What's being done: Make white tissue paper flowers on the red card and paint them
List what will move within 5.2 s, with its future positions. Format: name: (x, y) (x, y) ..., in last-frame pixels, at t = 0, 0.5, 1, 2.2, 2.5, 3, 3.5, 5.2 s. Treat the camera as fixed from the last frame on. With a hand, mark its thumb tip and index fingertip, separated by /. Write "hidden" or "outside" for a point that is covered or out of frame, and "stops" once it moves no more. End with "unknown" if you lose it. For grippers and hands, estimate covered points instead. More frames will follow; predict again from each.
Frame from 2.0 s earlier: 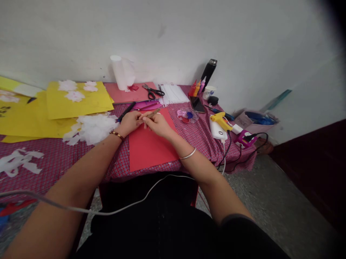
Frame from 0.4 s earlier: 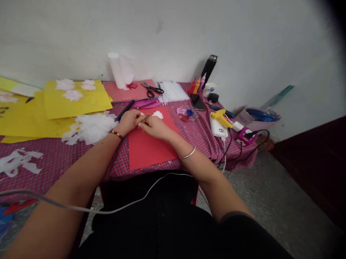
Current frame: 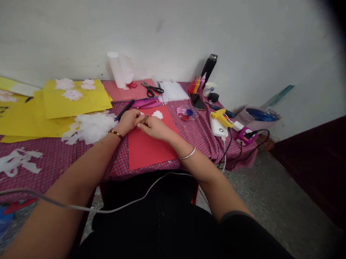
right hand: (137, 125)/(142, 130) (137, 126)/(140, 129) (137, 127)/(138, 129) (137, 128)/(137, 131) (137, 129)/(137, 132) (141, 118)/(140, 121) (141, 116)/(141, 121) (143, 115)/(144, 120)

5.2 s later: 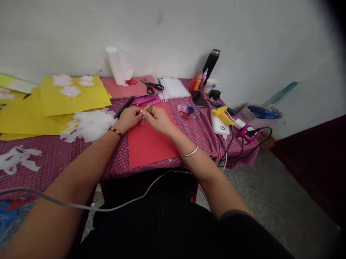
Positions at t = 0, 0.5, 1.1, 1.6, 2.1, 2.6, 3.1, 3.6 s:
right hand: (143, 112)/(143, 117) (145, 105)/(145, 113) (141, 111)/(142, 117) (140, 112)/(141, 118) (144, 108)/(143, 115) (144, 107)/(143, 114) (141, 114)/(140, 119) (142, 111)/(140, 116)

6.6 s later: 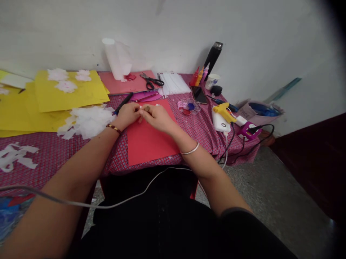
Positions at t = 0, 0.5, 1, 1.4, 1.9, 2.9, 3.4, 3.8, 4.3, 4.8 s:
thin wooden stick: (145, 111) (149, 106) (153, 103) (165, 95) (158, 103) (209, 84) (232, 97) (231, 115) (226, 122) (170, 88)
left hand: (141, 111)/(138, 116) (142, 110)/(140, 115) (143, 110)/(140, 115) (124, 94)/(128, 103) (141, 105)/(140, 104) (149, 156)/(154, 153) unknown
right hand: (139, 110)/(140, 116) (144, 104)/(145, 111) (151, 99)/(150, 105) (168, 85)/(162, 93) (167, 93)/(164, 100) (218, 76)/(212, 82) (233, 102)/(222, 95) (229, 122)/(223, 112) (220, 127)/(211, 118) (167, 83)/(164, 95)

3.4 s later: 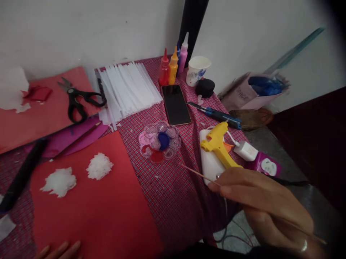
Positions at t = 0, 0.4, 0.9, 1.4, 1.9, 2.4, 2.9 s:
thin wooden stick: (243, 198) (237, 228) hidden (50, 211) (65, 202) (62, 211) (69, 208)
right hand: (246, 209)/(215, 189) (232, 229)/(218, 227) unknown

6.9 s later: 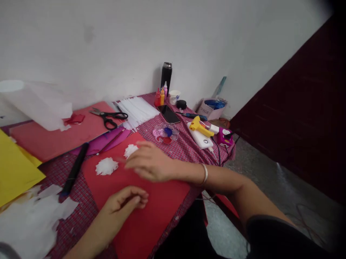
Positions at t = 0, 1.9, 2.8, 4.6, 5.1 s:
thin wooden stick: (135, 164) (176, 120) (177, 119) (180, 117) (179, 117)
left hand: (137, 189)/(147, 200) (138, 187)/(140, 196) (139, 186)/(140, 195) unknown
right hand: (135, 171)/(128, 170) (175, 114)/(174, 121) stops

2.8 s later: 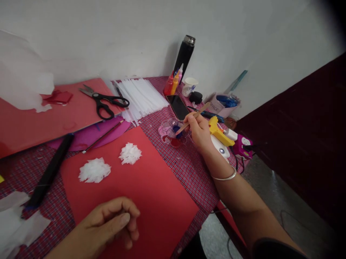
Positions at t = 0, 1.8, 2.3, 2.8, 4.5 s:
right hand: (188, 113)/(185, 123) (190, 112)/(186, 119) (188, 114)/(185, 120) (188, 114)/(185, 121) (183, 119)/(179, 126)

